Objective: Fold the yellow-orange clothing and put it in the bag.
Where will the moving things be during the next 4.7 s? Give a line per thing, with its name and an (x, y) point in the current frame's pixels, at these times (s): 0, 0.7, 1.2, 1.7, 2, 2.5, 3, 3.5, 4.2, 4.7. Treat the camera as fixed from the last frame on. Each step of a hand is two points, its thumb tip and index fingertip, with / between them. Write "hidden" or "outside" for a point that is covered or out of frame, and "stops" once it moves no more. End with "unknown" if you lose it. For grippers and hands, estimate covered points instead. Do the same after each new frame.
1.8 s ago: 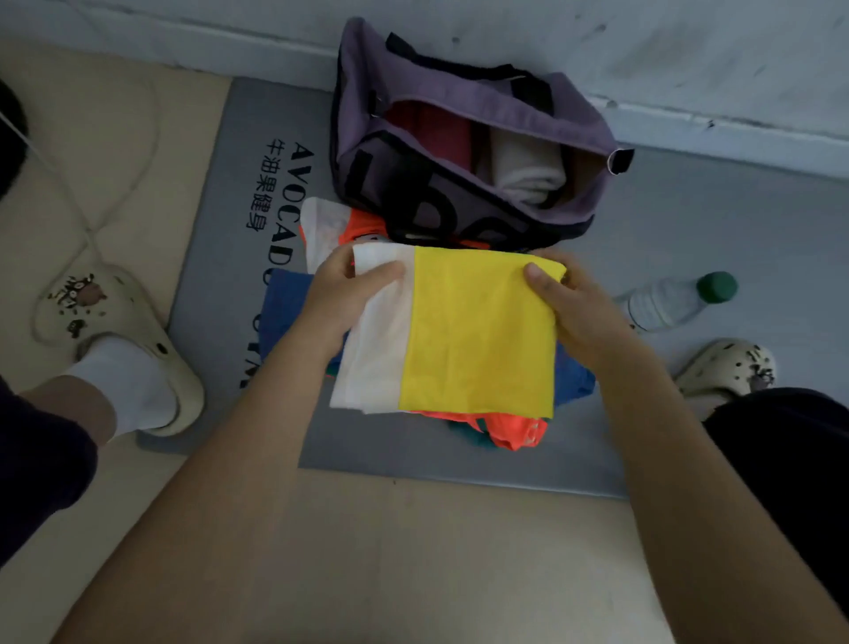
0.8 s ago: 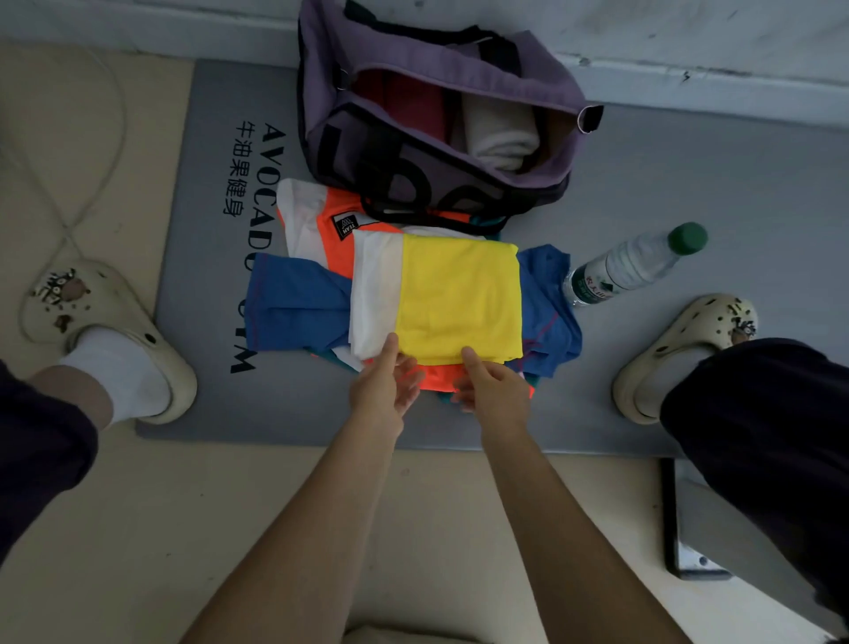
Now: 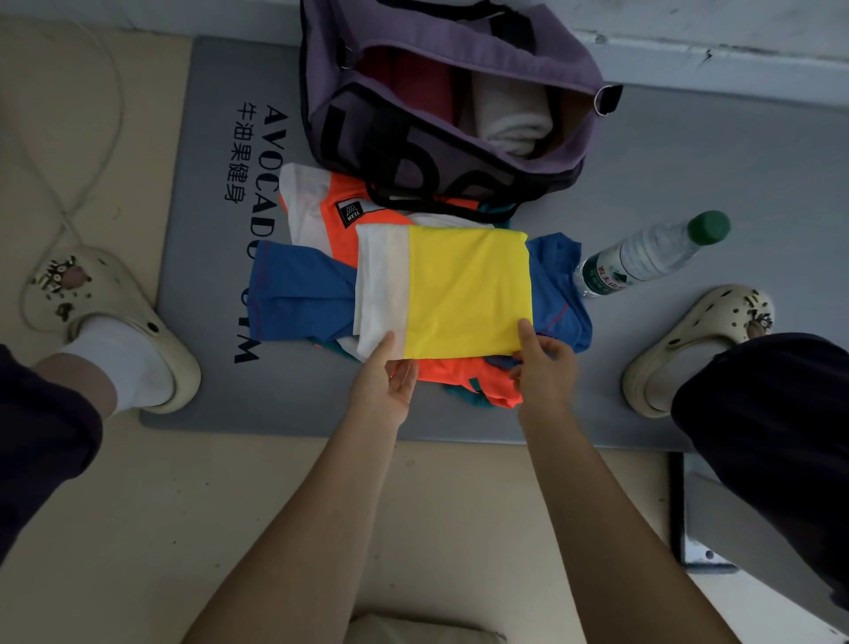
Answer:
yellow and white garment: (444, 292) (437, 284) (443, 287) (432, 288) (436, 291) (439, 290) (479, 137) (491, 76) (416, 91) (421, 54)
purple duffel bag: (447, 102) (447, 102) (447, 102) (447, 102) (447, 102) (447, 102) (447, 102) (447, 102) (447, 102) (442, 56)
left hand: (401, 335)/(403, 344) (382, 323)/(374, 316) (384, 254)/(374, 241) (405, 260)/(372, 231) (394, 267)/(367, 282) (394, 291)/(384, 298) (412, 131)/(399, 133) (451, 77)/(434, 72) (364, 83)/(351, 61) (398, 89)/(363, 66)
right hand: (524, 320)/(526, 346) (509, 300)/(526, 333) (510, 254)/(528, 246) (472, 295)/(513, 262) (489, 269)/(509, 297) (491, 279)/(496, 312) (553, 126)/(549, 158) (538, 70)/(545, 89) (469, 92)/(472, 93) (456, 124)/(482, 138)

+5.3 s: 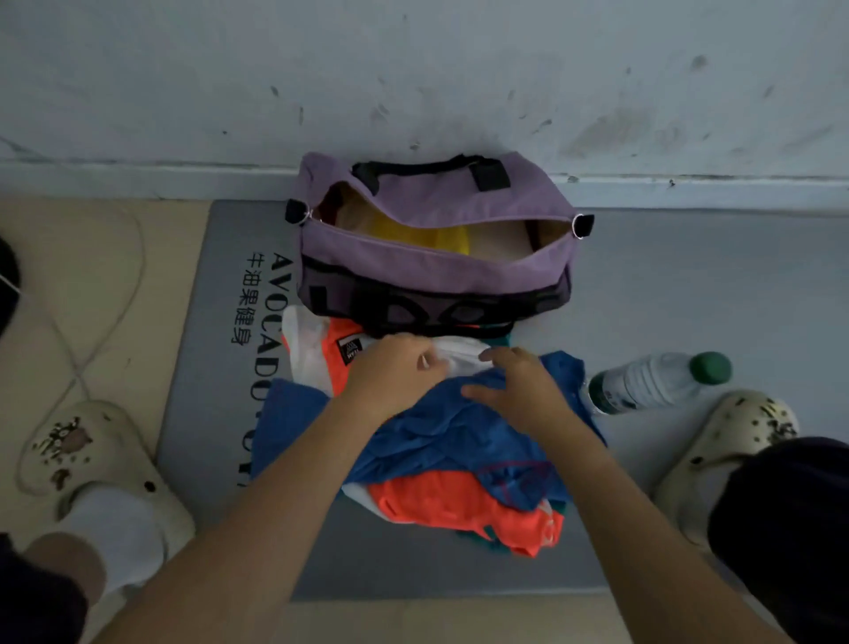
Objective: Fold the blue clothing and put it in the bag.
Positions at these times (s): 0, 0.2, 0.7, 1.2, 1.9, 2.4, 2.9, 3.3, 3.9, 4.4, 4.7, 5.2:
blue T-shirt: (438, 432) (461, 433) (493, 493) hidden hidden hidden hidden hidden hidden hidden hidden hidden
left hand: (444, 359)/(428, 367) (457, 410)/(444, 398) (572, 403)/(544, 420) unknown
right hand: (466, 389)/(481, 362) (493, 414)/(501, 414) (515, 324)/(525, 346) unknown

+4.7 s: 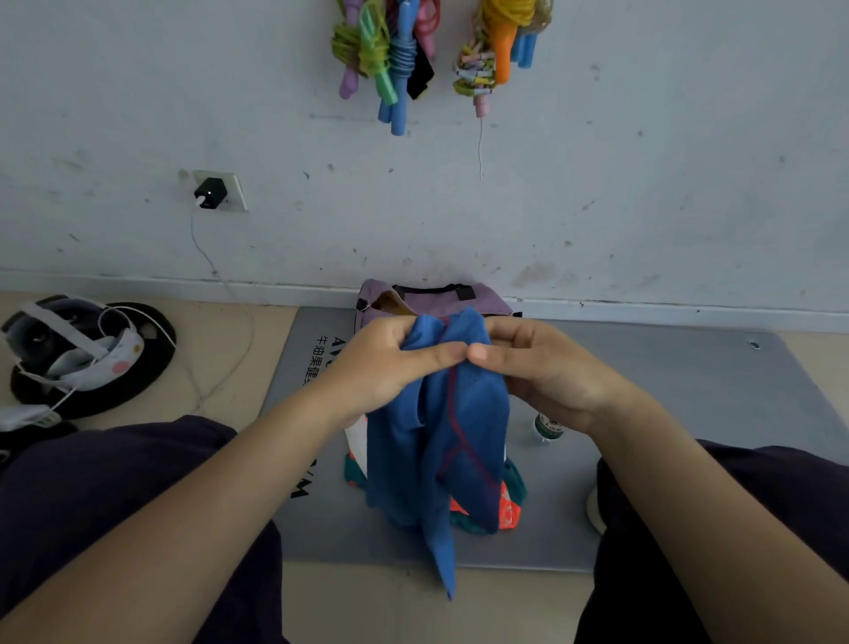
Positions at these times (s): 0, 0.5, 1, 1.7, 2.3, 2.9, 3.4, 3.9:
blue T-shirt: (438, 425) (446, 414) (461, 423) (481, 425) (453, 431) (438, 422) (441, 409) (435, 418)
left hand: (468, 343)/(466, 338) (374, 294)/(374, 299) (358, 310)/(374, 315) (365, 323)/(376, 330) (339, 296)/(338, 311) (354, 292)/(367, 303) (366, 322)/(378, 332) (376, 363)/(364, 362)
right hand: (467, 347)/(445, 340) (540, 303)/(538, 322) (556, 298)/(553, 316) (560, 296)/(553, 312) (533, 352)/(550, 371) (519, 384)/(516, 395) (543, 348)/(526, 357) (532, 364)/(517, 358)

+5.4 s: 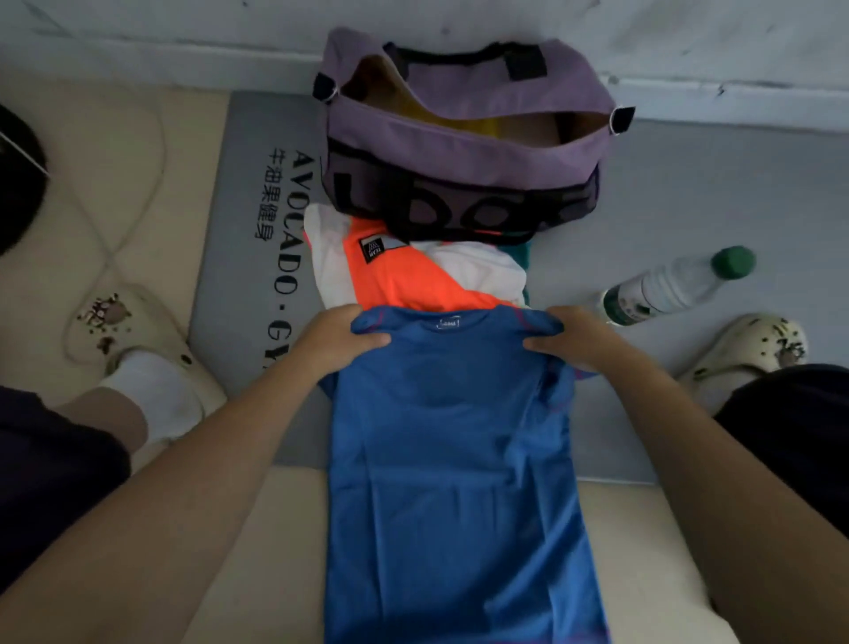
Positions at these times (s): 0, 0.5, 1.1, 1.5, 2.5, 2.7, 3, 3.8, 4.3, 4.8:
blue T-shirt: (455, 478) (451, 426) (450, 420) (454, 426) (451, 388) (448, 389) (450, 387) (450, 410) (451, 412) (451, 421)
left hand: (386, 340)/(372, 339) (343, 336)/(330, 354) (340, 376)/(346, 383) (345, 374)/(349, 376) (316, 345)/(319, 329) (305, 331)/(301, 340) (327, 307)/(328, 327) (343, 304)/(345, 297) (393, 334)/(377, 329) (386, 339)/(344, 345)
right hand: (525, 342)/(536, 338) (556, 330)/(575, 347) (549, 368)/(550, 376) (569, 380)/(565, 380) (594, 372)/(592, 355) (601, 354)/(597, 351) (597, 335)/(599, 342) (562, 326)/(570, 318) (521, 346)/(532, 334) (526, 346)/(562, 348)

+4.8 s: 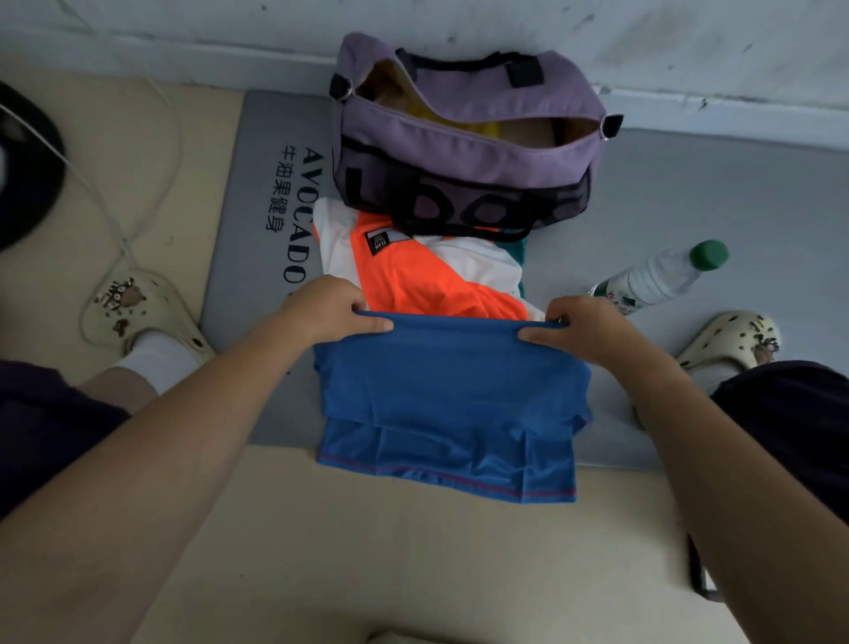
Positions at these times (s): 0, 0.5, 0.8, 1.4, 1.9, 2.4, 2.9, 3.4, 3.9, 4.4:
blue T-shirt: (451, 398) (492, 218) (454, 270) (443, 346) (446, 343) (450, 335) (452, 331) (450, 332) (449, 334) (453, 340)
left hand: (391, 323)/(351, 328) (325, 121)/(258, 154) (348, 290)/(296, 308) (405, 351)/(399, 315) (375, 288)/(360, 283) (377, 249)/(370, 258) (372, 300)/(344, 273) (348, 404)/(352, 420) (390, 401)/(397, 413) (385, 405)/(390, 410)
right hand: (521, 331)/(554, 335) (624, 160)/(671, 170) (578, 276)/(604, 294) (507, 344)/(515, 319) (531, 303)/(538, 290) (533, 278)/(539, 282) (542, 316)/(560, 298) (548, 409)/(555, 420) (539, 425)/(540, 433) (543, 425)/(539, 433)

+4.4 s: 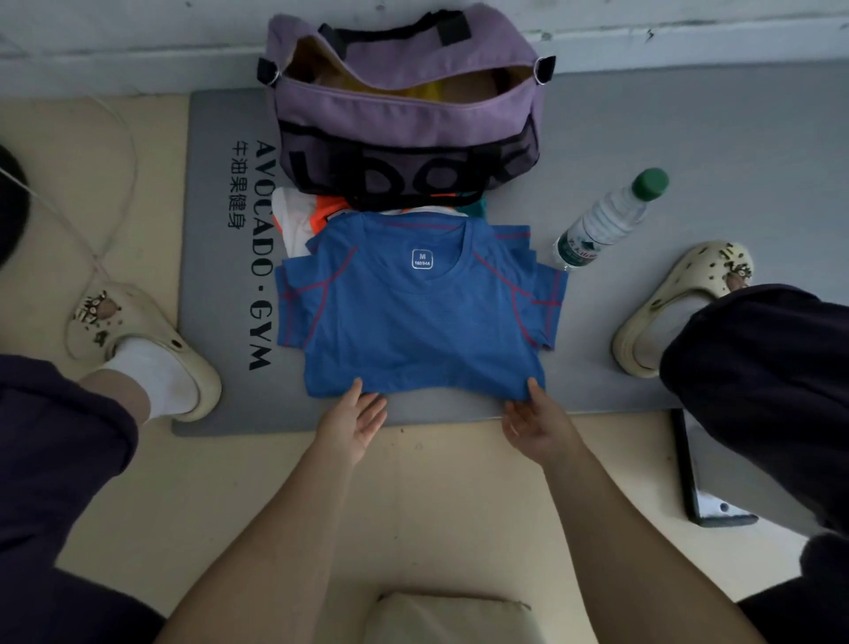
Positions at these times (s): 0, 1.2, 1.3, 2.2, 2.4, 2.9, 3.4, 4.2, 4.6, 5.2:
blue T-shirt: (423, 308) (427, 320) (427, 318) (426, 314) (425, 313) (423, 314) (426, 317) (393, 221) hidden hidden
left hand: (364, 380)/(372, 384) (357, 251)/(350, 257) (354, 238)/(348, 243) (332, 405)/(331, 411) (333, 399)/(327, 394) (331, 394)/(329, 400) (312, 387)/(309, 395) (355, 153)/(353, 100) unknown
right hand: (521, 379)/(517, 387) (495, 258)/(501, 265) (498, 250)/(505, 256) (534, 383)/(540, 389) (536, 388)/(540, 389) (533, 387)/(536, 394) (547, 377)/(558, 377) (461, 66)/outside unknown

